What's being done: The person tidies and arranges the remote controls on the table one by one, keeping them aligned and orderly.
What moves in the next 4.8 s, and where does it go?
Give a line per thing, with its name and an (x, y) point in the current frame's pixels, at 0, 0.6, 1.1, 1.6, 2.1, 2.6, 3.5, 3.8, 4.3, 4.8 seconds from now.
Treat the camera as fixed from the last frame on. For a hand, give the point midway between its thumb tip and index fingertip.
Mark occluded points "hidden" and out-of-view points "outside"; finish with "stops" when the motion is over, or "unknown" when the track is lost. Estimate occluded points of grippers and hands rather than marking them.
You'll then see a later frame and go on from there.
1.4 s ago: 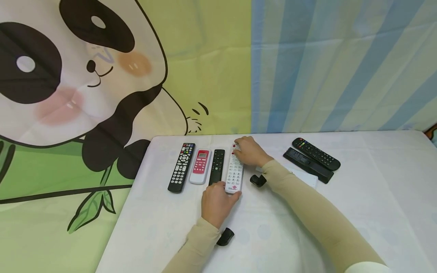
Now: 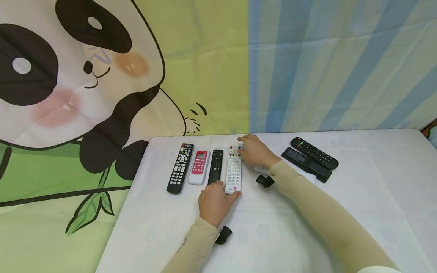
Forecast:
long white remote: (290, 172) (290, 172) (290, 172) (290, 172) (290, 172) (290, 172) (279, 173) (279, 173) (277, 172) (271, 172)
left hand: (230, 191) (228, 178) (234, 169) (243, 160) (247, 157) (252, 158) (258, 168) (258, 169) (256, 166) (252, 162)
right hand: (236, 144) (249, 146) (264, 150) (280, 154) (295, 162) (305, 172) (309, 183) (309, 184) (306, 183) (301, 183)

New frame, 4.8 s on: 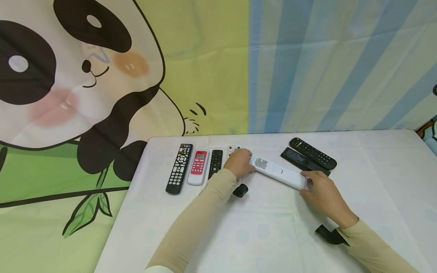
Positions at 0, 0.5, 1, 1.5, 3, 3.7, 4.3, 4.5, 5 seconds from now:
long white remote: (277, 172) (270, 170) (265, 170) (262, 167) (260, 170) (260, 171) (259, 173) stops
left hand: (252, 162) (246, 158) (244, 153) (244, 147) (249, 143) (250, 144) (252, 147) stops
right hand: (301, 183) (291, 184) (284, 184) (277, 185) (271, 185) (273, 185) (269, 190) (267, 190) (265, 189)

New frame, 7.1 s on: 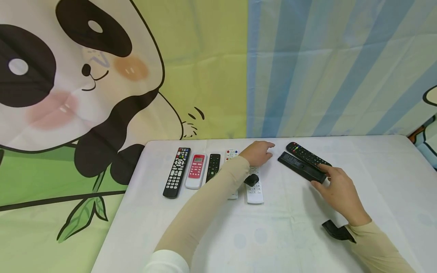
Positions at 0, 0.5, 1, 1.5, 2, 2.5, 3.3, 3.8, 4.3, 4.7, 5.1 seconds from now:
black rectangular remote: (302, 168) (301, 167) (301, 168) (302, 168) (300, 167) (298, 166) (289, 165) (286, 165) (283, 166) (280, 169) (277, 170)
left hand: (273, 149) (278, 155) (281, 159) (281, 160) (280, 160) (277, 156) (272, 149) (273, 146) stops
right hand: (316, 175) (317, 177) (318, 179) (320, 180) (317, 179) (314, 176) (303, 180) (298, 182) (293, 183) (289, 183) (285, 184)

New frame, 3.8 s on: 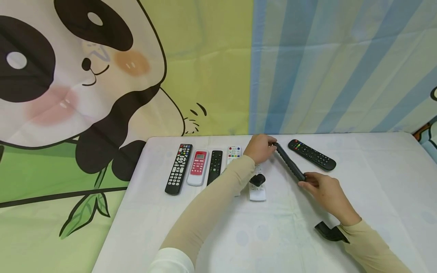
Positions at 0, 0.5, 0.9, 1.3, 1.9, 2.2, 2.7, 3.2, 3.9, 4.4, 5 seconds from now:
black rectangular remote: (290, 162) (287, 164) (283, 166) (280, 168) (278, 170) (278, 171) stops
right hand: (301, 180) (296, 181) (293, 181) (288, 182) (286, 184) (286, 185) (287, 185) (287, 186) (286, 187) (293, 182) (313, 172)

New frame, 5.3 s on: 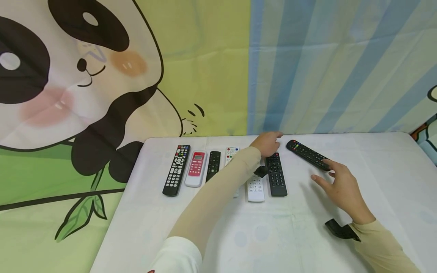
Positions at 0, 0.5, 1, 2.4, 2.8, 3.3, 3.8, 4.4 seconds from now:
black remote with rounded ends: (310, 155) (310, 155) (310, 155) (311, 157) (312, 159) (311, 161) (308, 165) (304, 167)
left hand: (281, 138) (283, 139) (287, 141) (290, 144) (293, 142) (294, 142) (296, 143) (296, 146)
right hand: (318, 169) (322, 167) (322, 166) (328, 169) (327, 173) (324, 178) (318, 183) (310, 185)

